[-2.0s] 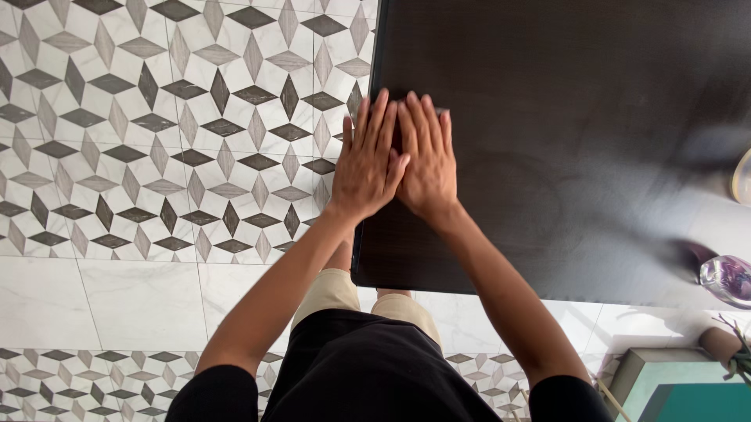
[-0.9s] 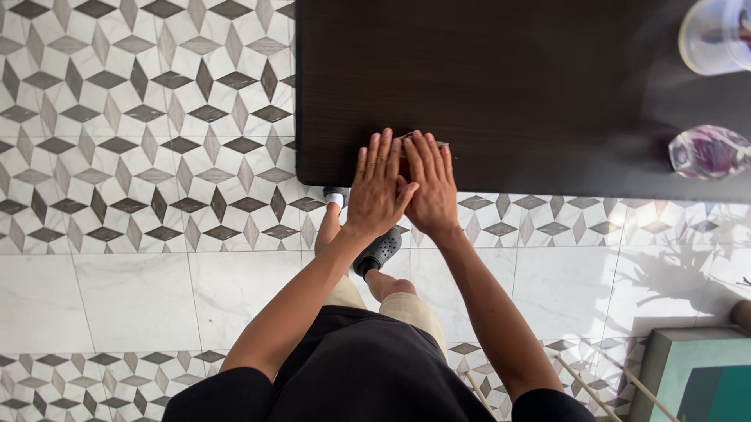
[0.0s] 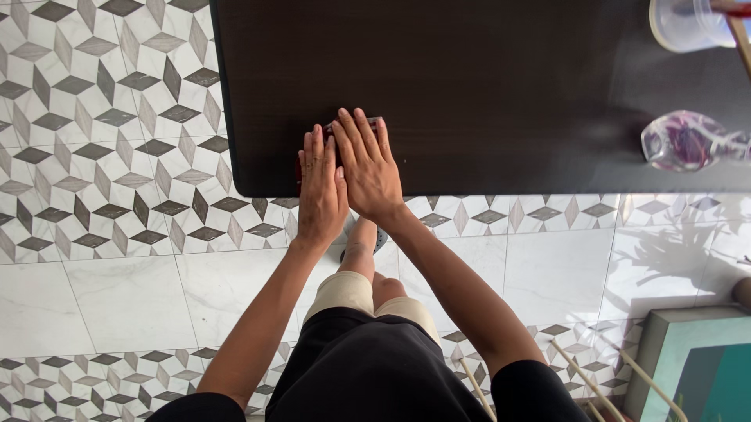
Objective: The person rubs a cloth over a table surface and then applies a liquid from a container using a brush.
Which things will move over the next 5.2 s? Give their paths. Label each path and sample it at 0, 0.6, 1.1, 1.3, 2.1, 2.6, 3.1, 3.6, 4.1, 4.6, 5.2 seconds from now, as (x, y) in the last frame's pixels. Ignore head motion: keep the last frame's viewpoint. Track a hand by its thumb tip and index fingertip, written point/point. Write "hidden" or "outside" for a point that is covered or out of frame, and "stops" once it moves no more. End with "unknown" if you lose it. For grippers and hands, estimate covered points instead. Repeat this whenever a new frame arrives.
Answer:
red plaid cloth: (343, 150) (361, 50) (480, 36) (476, 111) (407, 51) (473, 171) (467, 179) (500, 27) outside (494, 2) (466, 131)
left hand: (338, 169)/(329, 137) (373, 63)/(352, 20) (498, 52)/(486, 3) (487, 132)/(483, 86) (423, 69)/(399, 22) (490, 193)/(479, 146) (482, 203)/(472, 157) (510, 57)/(507, 3) outside unknown
right hand: (335, 161)/(338, 122) (354, 49)/(362, 4) (476, 38)/outside (468, 118)/(493, 81) (403, 54)/(413, 10) (466, 175)/(489, 141) (458, 183)/(482, 150) (487, 38)/outside outside outside (459, 140)/(494, 103)

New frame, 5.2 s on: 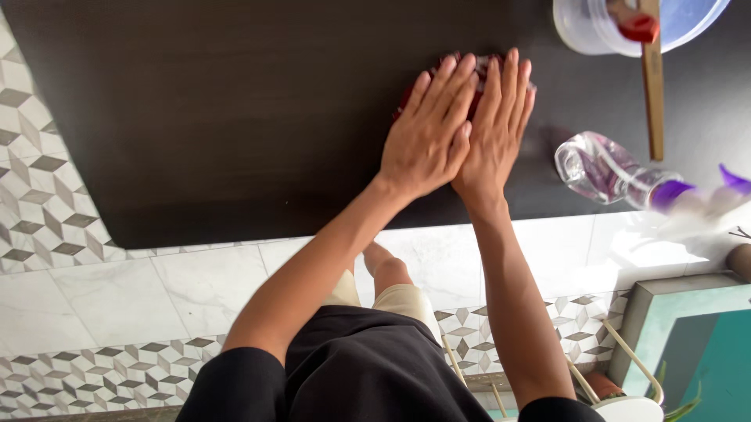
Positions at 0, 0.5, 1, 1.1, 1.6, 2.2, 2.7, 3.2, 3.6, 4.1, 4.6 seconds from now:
red plaid cloth: (465, 96) (435, 165) (401, 148) (412, 115) outside outside (377, 136) (365, 124) outside outside outside
left hand: (469, 122)/(473, 70) (432, 192)/(434, 149) (397, 180)/(392, 131) (408, 146)/(403, 93) outside outside (380, 166)/(366, 123) (370, 149)/(352, 106) (357, 15)/outside outside outside
right hand: (457, 108)/(497, 60) (424, 173)/(454, 136) (389, 159)/(413, 116) (398, 126)/(427, 78) outside outside (366, 151)/(379, 108) (354, 138)/(364, 93) (340, 4)/outside unknown

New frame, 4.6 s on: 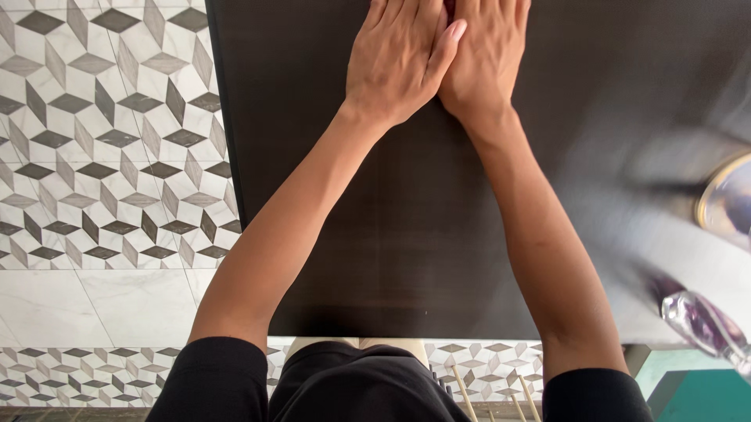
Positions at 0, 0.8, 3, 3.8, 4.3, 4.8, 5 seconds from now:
red plaid cloth: (448, 7) (424, 280) outside (518, 345) (668, 419) (612, 393) (612, 393)
clear spray bottle with purple nozzle: (706, 331) (706, 331) (706, 331) (706, 331) (706, 331) outside outside
left hand: (456, 26)/outside (418, 260)/(403, 212) outside (469, 298)/(452, 252) (554, 325)/(561, 292) (551, 296)/(566, 271) (535, 282)/(546, 257)

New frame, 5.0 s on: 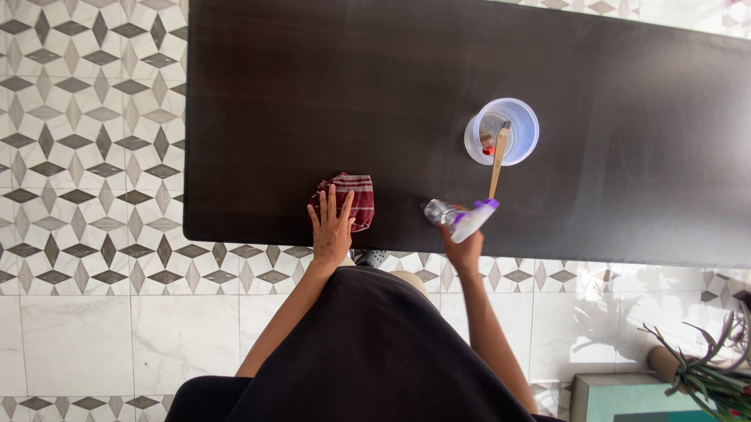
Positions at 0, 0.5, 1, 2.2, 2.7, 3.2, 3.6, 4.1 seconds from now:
clear spray bottle with purple nozzle: (455, 217) (378, 191) (362, 183) stops
translucent plastic container: (502, 131) (502, 131) (502, 131) (431, 120) (431, 121) (457, 176) (447, 178) (441, 157)
red-handled brush: (487, 144) (487, 144) (487, 144) (415, 134) (411, 139) (422, 161) (472, 165) (503, 152)
long wooden brush: (499, 161) (499, 161) (499, 161) (424, 146) (421, 149) (409, 181) (418, 179) (417, 164)
left hand: (355, 216)/(352, 188) (362, 232)/(354, 230) (386, 244)/(380, 248) (425, 146)/(409, 146) (427, 148)/(411, 147) (427, 179)/(424, 176) (424, 186)/(419, 183) (417, 171)/(410, 169)
right hand: (439, 221)/(452, 206) (380, 211)/(394, 184) (420, 195)/(445, 188) (554, 275)/(560, 272) (505, 376)/(514, 374) (425, 170)/(422, 143) (460, 172)/(459, 163) (503, 158)/(503, 153)

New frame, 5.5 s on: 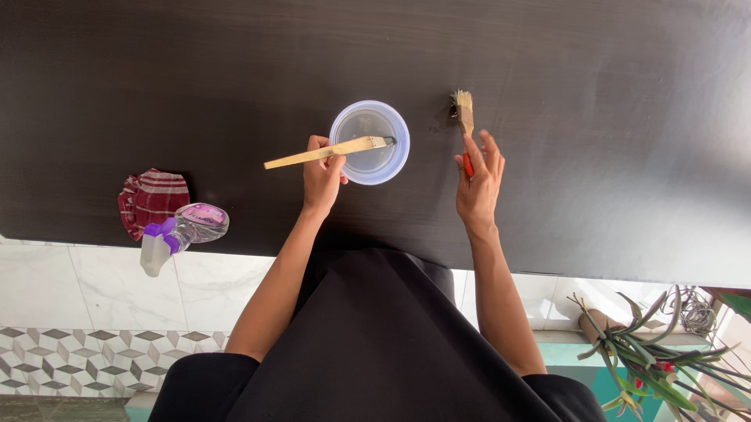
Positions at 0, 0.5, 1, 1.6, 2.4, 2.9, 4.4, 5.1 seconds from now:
translucent plastic container: (370, 142) (364, 166) (351, 170) (345, 173) (362, 148) (359, 142) (353, 148) (353, 164)
red-handled brush: (466, 131) (470, 129) (455, 133) (437, 120) (484, 72) (463, 72) outside (418, 31)
long wooden brush: (330, 151) (323, 166) (310, 165) (303, 168) (317, 139) (314, 134) (310, 140) (313, 157)
left hand: (342, 153)/(335, 151) (335, 163)/(329, 164) (319, 163)/(322, 143) (312, 162)/(319, 146) (326, 136)/(337, 116) (325, 130)/(336, 108) (321, 138)/(331, 116) (323, 155)/(333, 134)
right hand: (458, 157)/(467, 136) (459, 152)/(465, 134) (444, 157)/(446, 143) (431, 142)/(434, 128) (466, 92)/(468, 84) (444, 90)/(447, 82) (418, 15)/(417, 13) (413, 60)/(411, 60)

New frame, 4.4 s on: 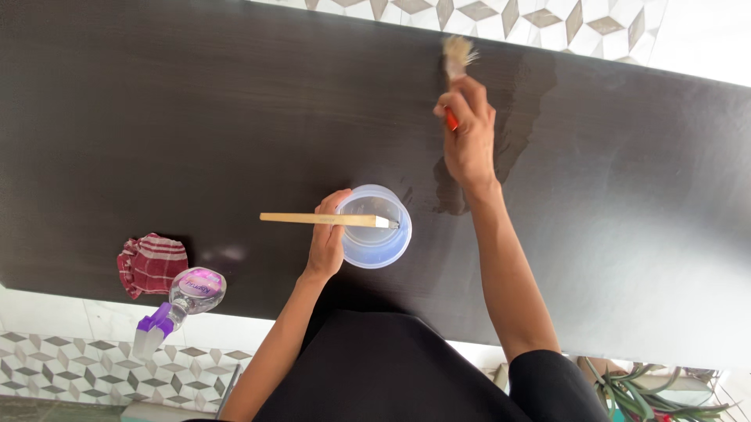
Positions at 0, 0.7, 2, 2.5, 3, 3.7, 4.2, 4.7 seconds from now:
translucent plastic container: (372, 226) (371, 239) (378, 258) (378, 268) (376, 262) stops
red-handled brush: (454, 82) (440, 115) (459, 215) (448, 228) (451, 244) (458, 263) (449, 267) (453, 258)
long wooden brush: (329, 219) (331, 233) (341, 249) (341, 256) (338, 257) stops
left hand: (339, 217)/(350, 194) (341, 231)/(351, 209) (352, 253)/(360, 230) (351, 256)/(360, 239) (350, 256)/(351, 235) stops
right hand: (442, 107)/(441, 105) (434, 143)/(432, 142) (453, 232)/(457, 217) (444, 243)/(447, 230) (449, 262)/(451, 248) (445, 278)/(450, 268) (439, 283)/(442, 274) (440, 277)/(444, 268)

